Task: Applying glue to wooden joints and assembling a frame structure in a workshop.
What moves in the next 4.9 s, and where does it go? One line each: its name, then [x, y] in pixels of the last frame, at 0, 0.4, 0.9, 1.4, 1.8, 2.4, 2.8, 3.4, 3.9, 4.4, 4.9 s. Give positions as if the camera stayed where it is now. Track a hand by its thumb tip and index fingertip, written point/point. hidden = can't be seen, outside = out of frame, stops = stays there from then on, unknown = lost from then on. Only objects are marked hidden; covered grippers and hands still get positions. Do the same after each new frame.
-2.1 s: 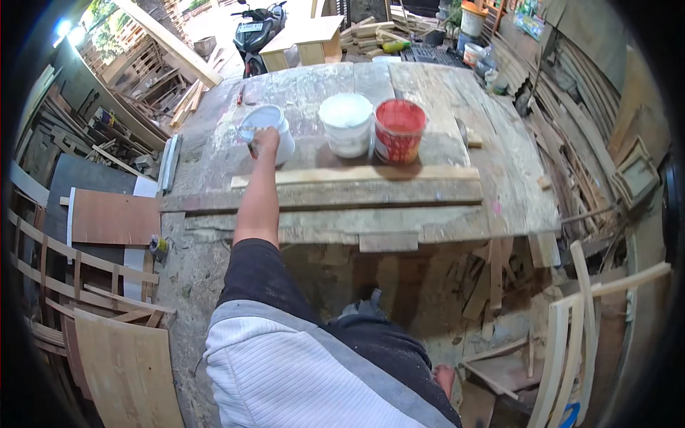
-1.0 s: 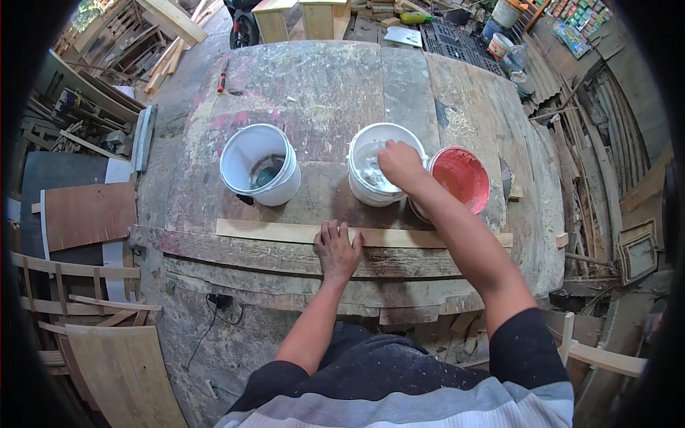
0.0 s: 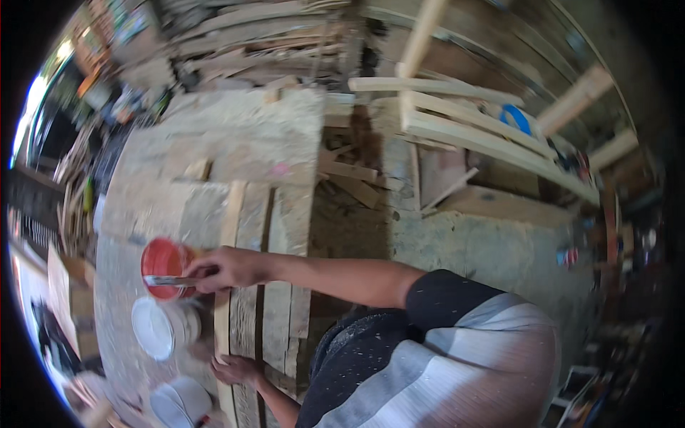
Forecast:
glue spreader with wooden handle: [182, 280] [511, 207] [547, 208] [547, 198] [540, 150] [553, 147] [541, 172] [540, 194] [537, 159] [548, 178] [549, 176]
long pale wooden plank: [484, 121] [484, 121] [527, 122] [528, 114] [547, 95] [556, 99] [562, 115] [575, 169] [548, 153] [484, 164] [476, 165]
left hand: [220, 355]/[212, 358] [352, 232]/[356, 221] [482, 134]/[483, 123] [481, 133]/[474, 132] [510, 129]/[503, 117] [515, 138]/[510, 125] [528, 149]/[520, 138] [487, 105]/[477, 99] [429, 142]/[417, 142] [432, 156]/[424, 156] [423, 156]/[420, 157]
right hand: [205, 290]/[189, 279] [509, 218]/[501, 210] [546, 210]/[542, 207] [546, 198]/[543, 196] [539, 152]/[536, 151] [546, 146]/[550, 155] [533, 174]/[534, 171] [539, 199]/[544, 188] [536, 162]/[539, 157] [548, 184]/[548, 184] [549, 186]/[551, 177]

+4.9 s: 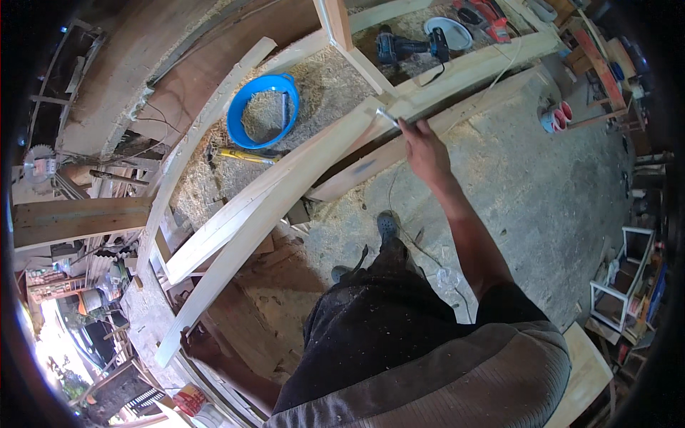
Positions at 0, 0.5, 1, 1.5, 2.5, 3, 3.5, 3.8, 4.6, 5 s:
glue spreader with wooden handle: [396, 123] [385, 131] [385, 125] [394, 118] [341, 174] [342, 182] [338, 188] [307, 233] [291, 302] [287, 307]
long pale wooden plank: [265, 217] [266, 216] [253, 218] [250, 218] [251, 237] [250, 248] [245, 264] [244, 272] [250, 294] [257, 305]
left hand: [181, 336]/[185, 328] [183, 333]/[184, 325] [171, 341]/[173, 321] [174, 348]/[169, 330] [190, 345]/[183, 331] [200, 345]/[191, 333] [206, 344]/[194, 332] [213, 343]/[200, 331] [233, 352]/[225, 340] [246, 357]/[236, 345]
right hand: [409, 141]/[401, 120] [400, 149]/[389, 129] [402, 135]/[391, 123] [409, 136]/[399, 116] [363, 193]/[348, 173] [366, 196]/[350, 176] [355, 213]/[341, 189] [331, 259]/[314, 240] [319, 312]/[295, 296] [316, 326]/[298, 313]

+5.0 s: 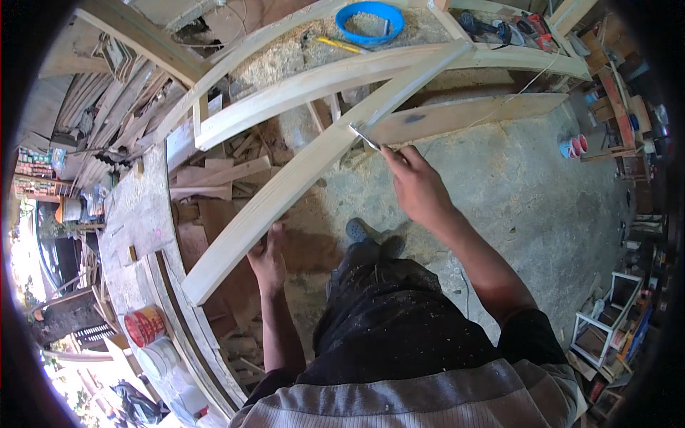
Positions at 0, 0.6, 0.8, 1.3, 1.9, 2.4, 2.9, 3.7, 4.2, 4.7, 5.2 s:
glue spreader with wooden handle: [375, 146] [356, 172] [345, 195] [322, 201] [353, 158] [285, 233] [275, 227] [259, 244] [254, 235] [224, 268] [203, 287]
long pale wooden plank: [326, 151] [317, 162] [310, 163] [292, 172] [292, 164] [285, 169] [287, 169] [286, 172] [279, 172] [282, 172] [274, 174]
left hand: [275, 224]/[266, 209] [282, 224]/[278, 208] [283, 222]/[278, 205] [281, 214]/[281, 199] [278, 210]/[279, 196] [280, 201]/[284, 186] [287, 204]/[287, 189] [292, 198]/[293, 184] [286, 191]/[291, 175] [294, 188]/[293, 173] [287, 186]/[287, 171]
right hand: [396, 180]/[384, 155] [379, 202]/[369, 175] [368, 216]/[355, 188] [351, 236]/[331, 210] [370, 195]/[365, 168] [311, 263]/[289, 234] [296, 271]/[282, 242] [281, 286]/[269, 257] [274, 282]/[258, 249] [247, 301]/[224, 273] [231, 313]/[202, 284]

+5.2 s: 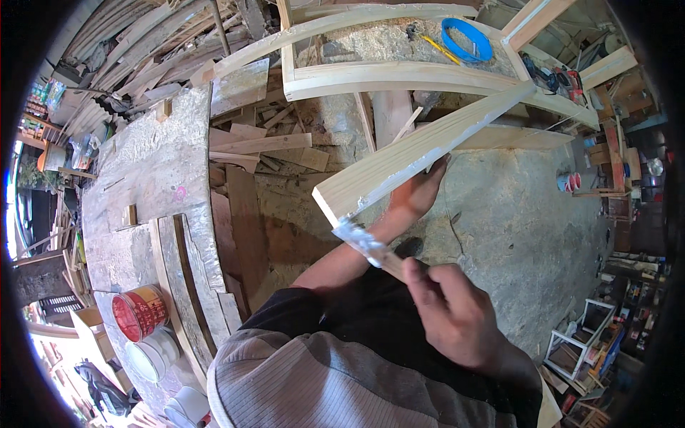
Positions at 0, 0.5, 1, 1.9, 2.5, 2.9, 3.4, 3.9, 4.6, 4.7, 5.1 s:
glue spreader with wooden handle: [383, 258] [412, 228] [449, 203] [358, 242] [459, 159] [493, 126] [524, 109] [536, 104] [522, 70] [503, 54] outside
long pale wooden plank: [427, 146] [430, 143] [427, 141] [425, 137] [426, 128] [437, 112] [429, 111] [432, 117] [412, 104] [417, 84] outside
left hand: [447, 160]/[438, 147] [448, 162]/[438, 148] [442, 162]/[435, 149] [438, 154]/[429, 141] [421, 152]/[411, 140] [403, 149]/[389, 133] [340, 154]/[321, 140] [323, 167]/[301, 148] [320, 119]/[321, 98] [342, 83]/[339, 63] outside
right hand: [425, 288]/[412, 250] [442, 274]/[429, 239] [455, 242]/[447, 219] [403, 295]/[383, 256] [478, 205]/[473, 170] [505, 157]/[503, 131] [529, 129]/[528, 112] [538, 119]/[539, 108] [519, 77]/[520, 76] [505, 69]/[504, 67] [486, 28]/[484, 30]

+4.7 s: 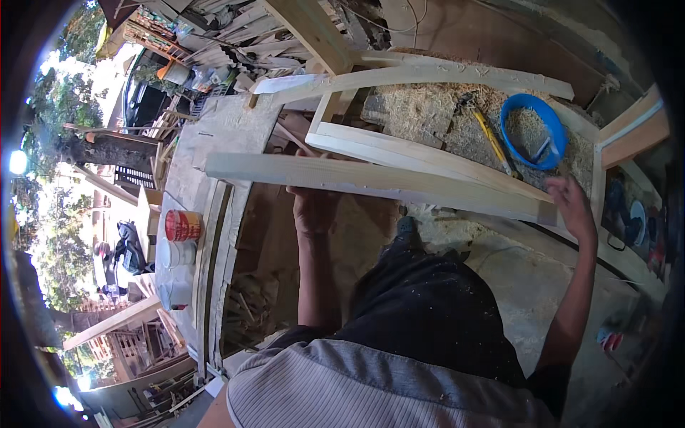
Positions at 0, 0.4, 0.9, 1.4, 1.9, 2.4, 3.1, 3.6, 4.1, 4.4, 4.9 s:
glue spreader with wooden handle: [563, 171] [461, 83] [647, 230] [633, 208] [611, 198] [605, 204] [605, 220] stops
long pale wooden plank: [385, 183] [324, 84] [321, 3] [478, 158] [502, 173] [502, 183] [471, 178] [467, 173] [468, 170] [497, 172] [490, 171]
left hand: [283, 177]/[305, 151] [165, 82]/[194, 38] [269, 69]/[284, 55] [478, 174]/[494, 138] [501, 185]/[511, 154] [496, 190]/[503, 162] [495, 191]/[505, 167] [507, 192]/[517, 164] [389, 123]/[392, 120] [293, 117]/[296, 122] [295, 121]/[296, 128]
right hand: [554, 193]/[558, 188] [455, 148]/[462, 147] [608, 204]/[603, 219] [615, 214]/[617, 227] [596, 216]/[603, 221] [594, 223]/[600, 228] [591, 229]/[594, 230] [599, 230]/[604, 231] [601, 228]/[604, 227] [599, 233]/[602, 237] [598, 230]/[602, 235]

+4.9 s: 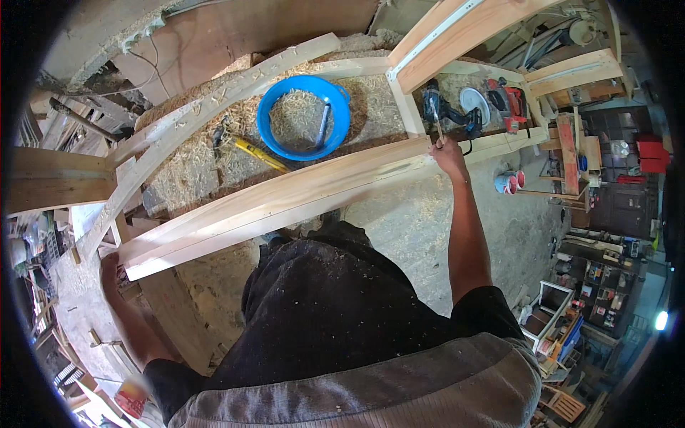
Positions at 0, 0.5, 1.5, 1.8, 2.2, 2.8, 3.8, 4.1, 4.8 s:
glue spreader with wooden handle: [439, 128] [441, 127] [326, 97] [231, 149] [181, 216] [155, 354] [155, 426] hidden hidden
long pale wooden plank: [280, 188] [279, 193] [243, 203] [215, 207] stops
left hand: [112, 249]/[118, 254] [113, 252]/[119, 253] [122, 248]/[125, 252] [133, 238]/[132, 239] [137, 267]/[138, 263] [165, 357]/[170, 353] outside/[161, 427] outside/[143, 427] [198, 354]/[195, 352]
right hand: [431, 146]/[439, 147] [432, 148]/[442, 149] [339, 115]/[339, 117] [245, 163]/[249, 163] [204, 228]/[200, 222] [207, 343]/[202, 332] [210, 333]/[211, 325] [223, 336]/[227, 333] [321, 353]/[320, 356]

